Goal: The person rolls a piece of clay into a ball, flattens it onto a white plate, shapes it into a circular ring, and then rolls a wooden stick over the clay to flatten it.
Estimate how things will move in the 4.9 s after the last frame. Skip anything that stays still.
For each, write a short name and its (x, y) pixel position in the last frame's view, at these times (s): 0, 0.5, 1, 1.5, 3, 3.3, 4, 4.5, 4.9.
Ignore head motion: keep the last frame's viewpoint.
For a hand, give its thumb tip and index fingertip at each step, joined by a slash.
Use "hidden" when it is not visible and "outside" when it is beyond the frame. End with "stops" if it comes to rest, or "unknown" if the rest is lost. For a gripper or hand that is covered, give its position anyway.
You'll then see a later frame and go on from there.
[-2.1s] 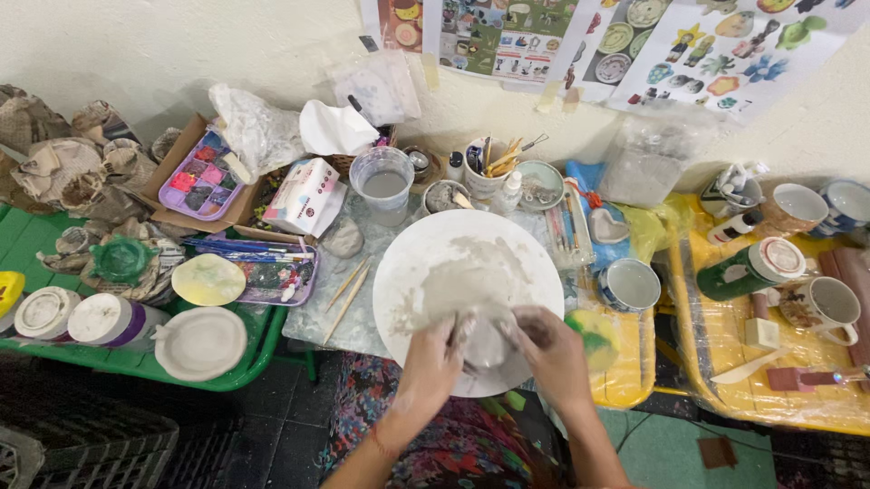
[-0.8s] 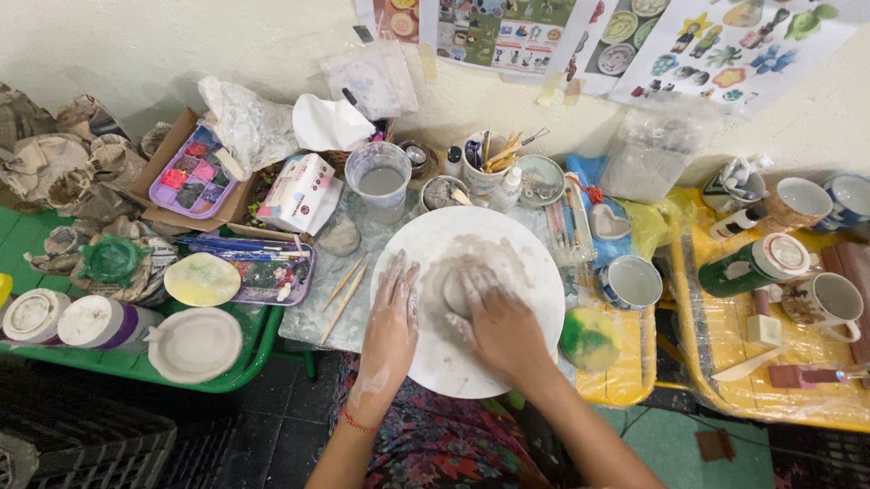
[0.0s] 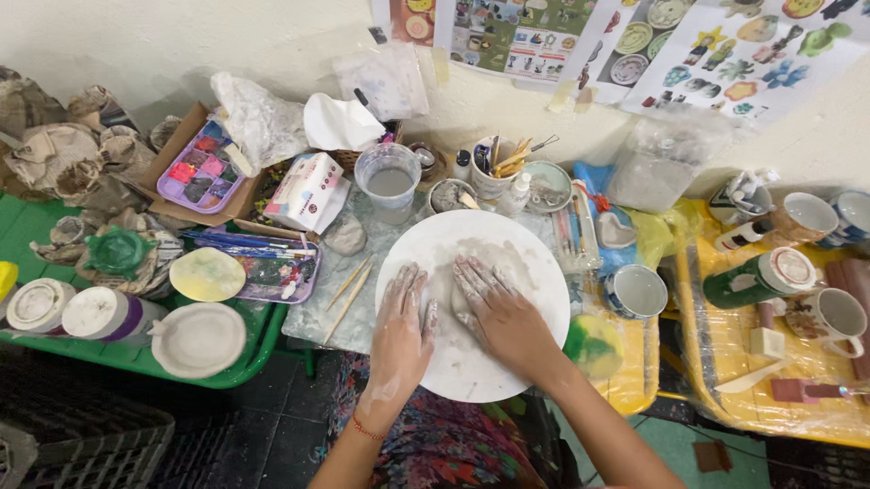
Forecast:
grey clay lump: (345, 234) (345, 234) (345, 234) (341, 240) (356, 254) (335, 230) (343, 233) (351, 236) (351, 236)
grey clay coil: hidden hidden hidden hidden hidden (553, 326) (540, 333) (545, 334) (486, 315)
left hand: (429, 314)/(420, 272) (426, 310)/(420, 275) (425, 313)/(418, 278) (355, 260)/(328, 233) (339, 240)/(347, 236) (332, 221)/(319, 213) (374, 249)/(344, 205) (450, 291)/(448, 259) (449, 295)/(504, 274)
right hand: (473, 325)/(474, 296) (461, 315)/(460, 267) (477, 351)/(481, 303) (503, 352)/(492, 325) (585, 269)/(568, 295) (553, 290)/(546, 325) (546, 306)/(544, 303) (574, 307)/(536, 344) (488, 320)/(481, 318)

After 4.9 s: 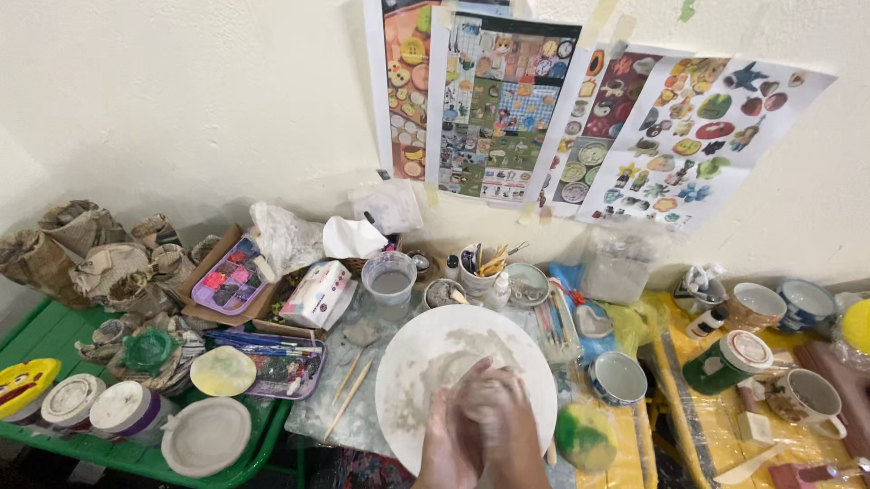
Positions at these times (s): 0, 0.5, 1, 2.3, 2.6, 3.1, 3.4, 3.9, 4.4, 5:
grey clay coil: (476, 402) hidden hidden hidden hidden hidden (454, 442) (454, 466) (461, 456) (452, 425)
left hand: (442, 383)/(489, 363) (444, 383)/(466, 353) (420, 390)/(432, 336) (353, 451)/(391, 357) (343, 413)/(389, 333) (380, 392)/(389, 322) (371, 429)/(399, 331) (395, 406)/(433, 349) (387, 392)/(420, 336) (393, 380)/(425, 309)
right hand: (478, 408)/(473, 407) (445, 382)/(432, 332) (438, 385)/(451, 315) (384, 475)/(402, 381) (386, 477)/(408, 370) (416, 417)/(456, 336) (443, 401)/(473, 324) (365, 435)/(419, 348) (418, 400)/(474, 336) (428, 408)/(502, 351)

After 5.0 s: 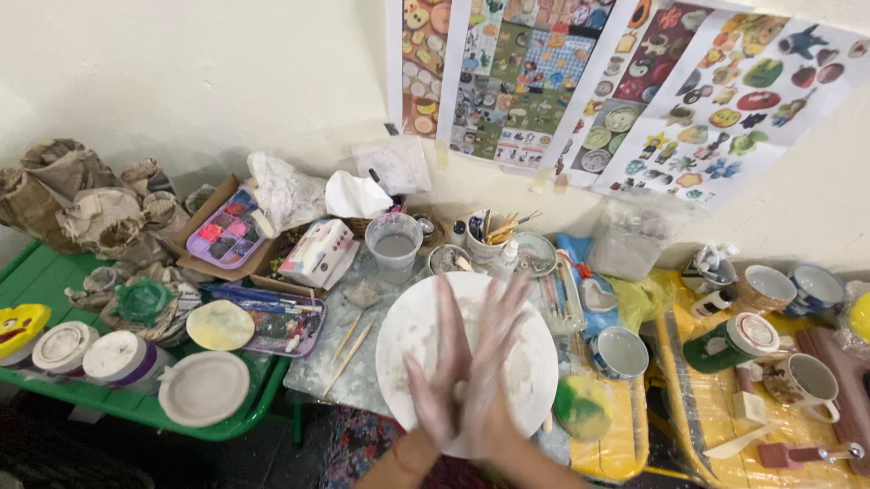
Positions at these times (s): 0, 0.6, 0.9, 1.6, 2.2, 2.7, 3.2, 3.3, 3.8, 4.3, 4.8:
grey clay coil: (461, 394) hidden hidden hidden (466, 374) hidden hidden hidden (477, 370) (477, 324) (469, 312)
left hand: (402, 346)/(436, 275) (422, 351)/(457, 313) (420, 364)/(436, 316) (419, 399)/(433, 319) (450, 350)/(472, 293) (456, 348)/(466, 306) (457, 341)/(481, 309) (445, 339)/(485, 312) (424, 338)/(471, 299) (456, 340)/(465, 317) (443, 327)/(450, 305)
right hand: (436, 375)/(518, 322) (445, 325)/(467, 261) (426, 337)/(442, 282) (440, 351)/(455, 290) (443, 342)/(485, 271) (456, 322)/(479, 264) (442, 363)/(457, 302) (441, 351)/(462, 294) (488, 392)/(500, 353) (503, 340)/(496, 315) (491, 322)/(485, 303)

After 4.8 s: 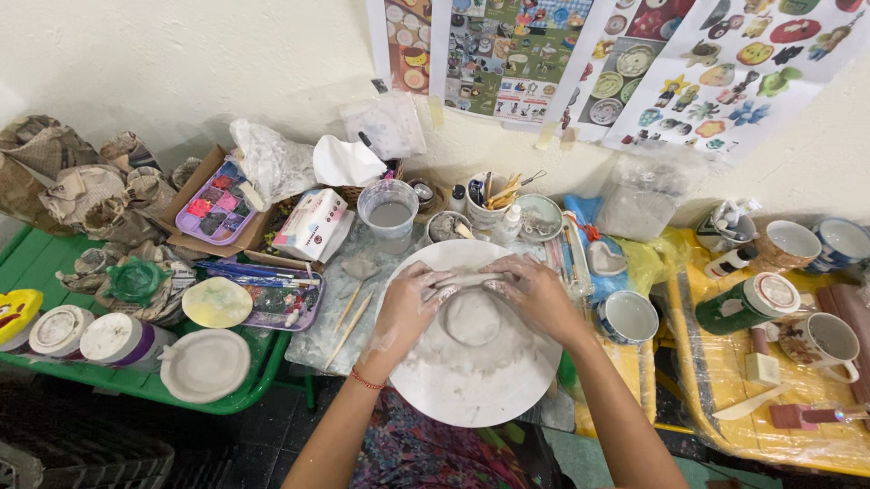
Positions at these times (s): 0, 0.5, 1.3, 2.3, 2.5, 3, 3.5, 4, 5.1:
grey clay coil: (470, 280) (472, 297) (511, 331) (500, 351) (495, 363) (476, 307) (468, 285) stops
left hand: (444, 295)/(450, 273) (465, 311)/(469, 287) (469, 324)/(452, 267) (486, 356)/(491, 355) (493, 372)/(494, 354) (472, 312)/(466, 285) (457, 295)/(455, 285) (456, 302)/(457, 283) (453, 302)/(454, 286)
right hand: (494, 289)/(487, 270) (497, 302)/(491, 285) (530, 318)/(509, 342) (513, 352)/(507, 346) (509, 363)/(505, 348) (498, 308)/(497, 298) (476, 287)/(482, 287) (476, 293)/(474, 283) (491, 297)/(468, 279)

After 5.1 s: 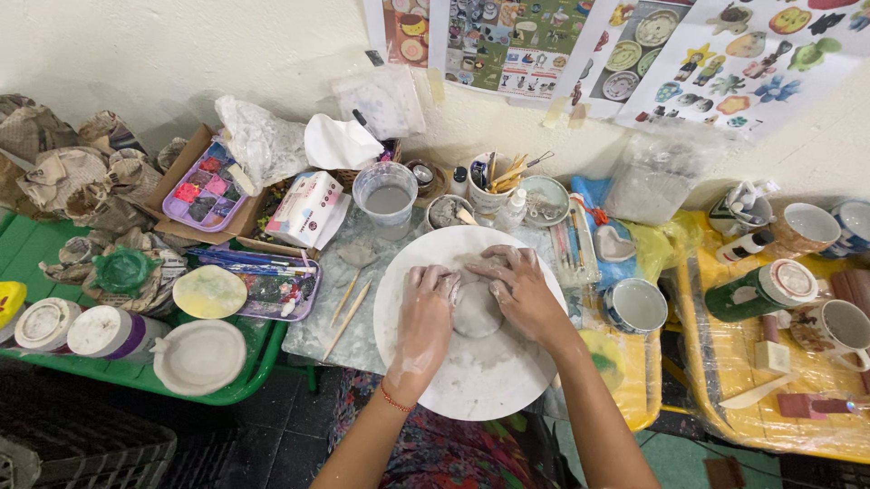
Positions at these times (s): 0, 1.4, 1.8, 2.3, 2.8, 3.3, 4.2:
grey clay coil: (472, 273) (462, 261) (459, 262) (467, 264) (470, 267) (479, 262) (476, 307)
left hand: (456, 294)/(456, 277) (446, 274)/(445, 234) (443, 275)/(445, 235) (449, 280)/(453, 245) (451, 284)/(452, 247) (452, 288)/(457, 258) (451, 328)/(455, 285)
right hand: (495, 288)/(470, 269) (470, 264)/(465, 250) (464, 269)/(460, 257) (467, 270)/(465, 260) (473, 273)/(469, 263) (488, 283)/(470, 269) (462, 315)/(473, 259)

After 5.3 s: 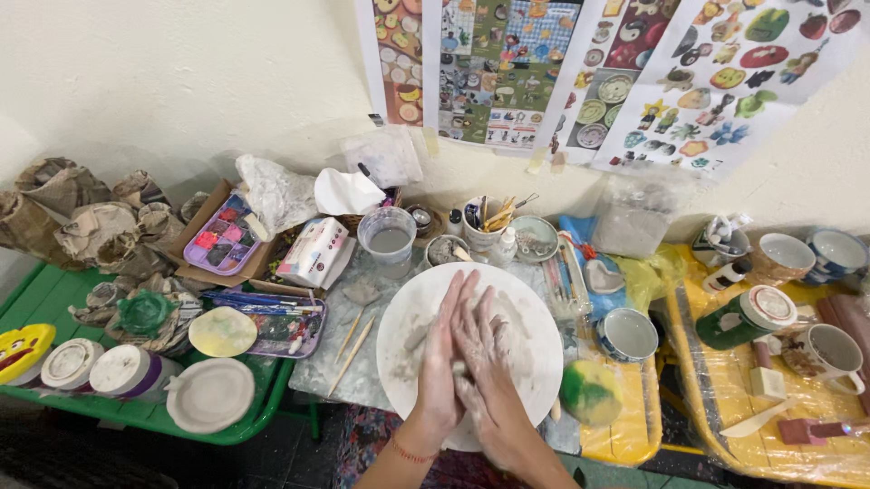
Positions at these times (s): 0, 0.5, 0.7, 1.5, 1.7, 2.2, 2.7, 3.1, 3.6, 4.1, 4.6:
grey clay coil: (459, 369) (467, 376) (470, 380) (487, 396) (477, 408) (477, 367) (478, 339) (485, 354) (526, 394) (535, 386) (522, 355)
left hand: (442, 317)/(462, 281) (430, 343)/(458, 296) (425, 353)/(457, 303) (413, 390)/(433, 295) (418, 386)/(426, 284) (424, 383)/(465, 289) (425, 295)/(478, 255) (466, 308)/(498, 279) (468, 343)/(498, 311) (526, 388)/(527, 392) (511, 355)/(513, 342)
right hand: (467, 374)/(470, 316) (416, 410)/(418, 323) (431, 371)/(433, 300) (521, 363)/(550, 284) (522, 388)/(533, 295) (500, 335)/(510, 265) (514, 271)/(514, 234) (492, 294)/(488, 277) (508, 376)/(515, 372) (544, 387)/(534, 385) (533, 353)/(526, 350)

